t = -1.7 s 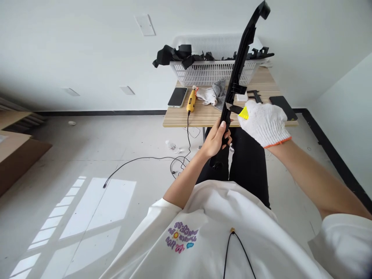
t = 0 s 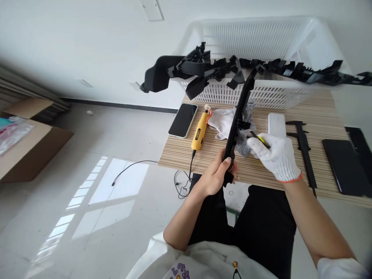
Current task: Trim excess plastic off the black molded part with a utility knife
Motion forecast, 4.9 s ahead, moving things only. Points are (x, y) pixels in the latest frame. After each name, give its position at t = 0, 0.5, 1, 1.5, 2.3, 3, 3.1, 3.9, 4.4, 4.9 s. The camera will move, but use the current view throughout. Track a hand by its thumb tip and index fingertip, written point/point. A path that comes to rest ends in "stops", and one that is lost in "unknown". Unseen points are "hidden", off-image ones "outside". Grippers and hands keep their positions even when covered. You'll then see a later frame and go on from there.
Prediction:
yellow and black utility knife: (262, 141) (255, 143) stops
left hand: (231, 156)/(237, 154) (230, 156)/(231, 141) stops
right hand: (248, 139)/(251, 145) (241, 143)/(256, 151) (240, 146)/(258, 153) (240, 147)/(259, 153) (239, 146)/(258, 152) (240, 145)/(256, 153) (241, 145)/(256, 153) (240, 145)/(252, 148) stops

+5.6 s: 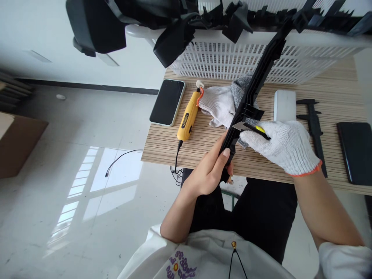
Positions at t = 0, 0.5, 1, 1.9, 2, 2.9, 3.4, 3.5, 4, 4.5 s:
long black molded plastic part: (245, 109) (243, 111) (234, 119) (235, 125) stops
yellow and black utility knife: (259, 131) (264, 128) (277, 141) (301, 187) (304, 190) (296, 144) (271, 159) (273, 159) (276, 158) (277, 158)
left hand: (229, 149)/(232, 130) (229, 149)/(230, 130) (226, 147)/(232, 152) (240, 147)/(240, 143) (240, 147)/(241, 142) (241, 149)/(245, 139) (228, 151)/(236, 143) (228, 154)/(236, 141) (236, 149)/(238, 140) (231, 151)/(234, 145)
right hand: (242, 134)/(255, 136) (246, 131)/(262, 144) (264, 143)/(268, 150) (282, 172)/(266, 149) (284, 173)/(266, 149) (271, 145)/(270, 131) (265, 163)/(265, 149) (265, 163)/(265, 150) (269, 162)/(271, 149) (270, 162)/(271, 149)

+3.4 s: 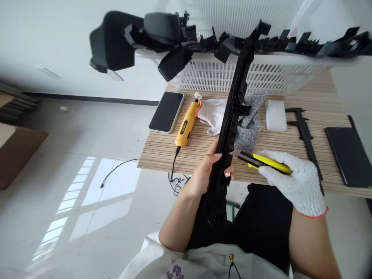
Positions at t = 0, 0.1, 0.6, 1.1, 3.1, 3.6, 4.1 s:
left hand: (222, 155)/(230, 148) (222, 158)/(230, 146) (231, 153)/(232, 145) (226, 155)/(229, 149) (228, 160)/(230, 153) (226, 155)/(229, 154) (225, 159)/(227, 153)
right hand: (258, 166)/(259, 153) (259, 166)/(258, 154) (264, 166)/(264, 153) (264, 166)/(264, 153) (266, 161)/(267, 151) (265, 166)/(264, 155) (263, 167)/(265, 152)

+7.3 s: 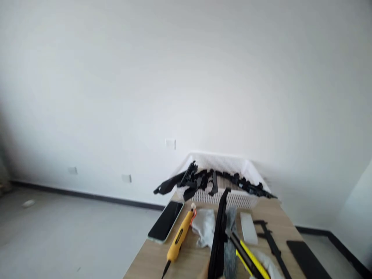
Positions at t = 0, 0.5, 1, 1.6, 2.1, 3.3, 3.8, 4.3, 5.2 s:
long black molded plastic part: hidden (218, 267) (222, 259) (222, 266) (227, 272) (223, 275) (221, 277) stops
yellow and black utility knife: (247, 257) (250, 251) (251, 244) (255, 248) (254, 241) (255, 248) (275, 269) (269, 266) (263, 264)
right hand: (248, 263)/(244, 248) (246, 262)/(246, 247) (248, 251)/(248, 239) (252, 257)/(256, 245) (254, 254)/(254, 235) (247, 268)/(256, 236) (268, 263)/(268, 254) (272, 257)/(268, 261) (258, 256)/(255, 251)

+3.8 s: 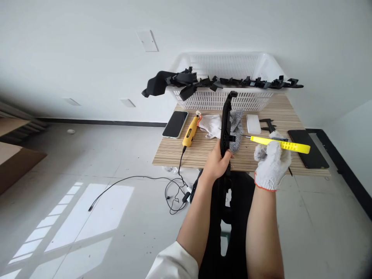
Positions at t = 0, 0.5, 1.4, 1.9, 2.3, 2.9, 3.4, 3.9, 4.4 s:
yellow and black utility knife: (276, 143) (269, 143) (264, 142) (266, 136) (267, 141) (262, 145) (262, 146) (262, 145) (254, 147)
right hand: (271, 140)/(271, 136) (275, 137)/(269, 141) (261, 138)/(258, 136) (260, 134)/(261, 131) (260, 138)/(263, 135) (251, 139)/(254, 136) stops

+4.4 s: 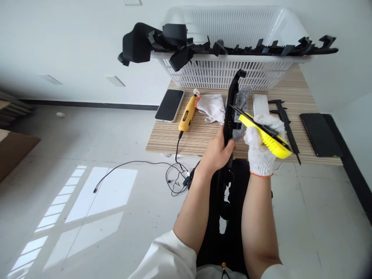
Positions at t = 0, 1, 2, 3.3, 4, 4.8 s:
yellow and black utility knife: (265, 133) (245, 137) hidden (239, 135) (240, 134) (241, 137)

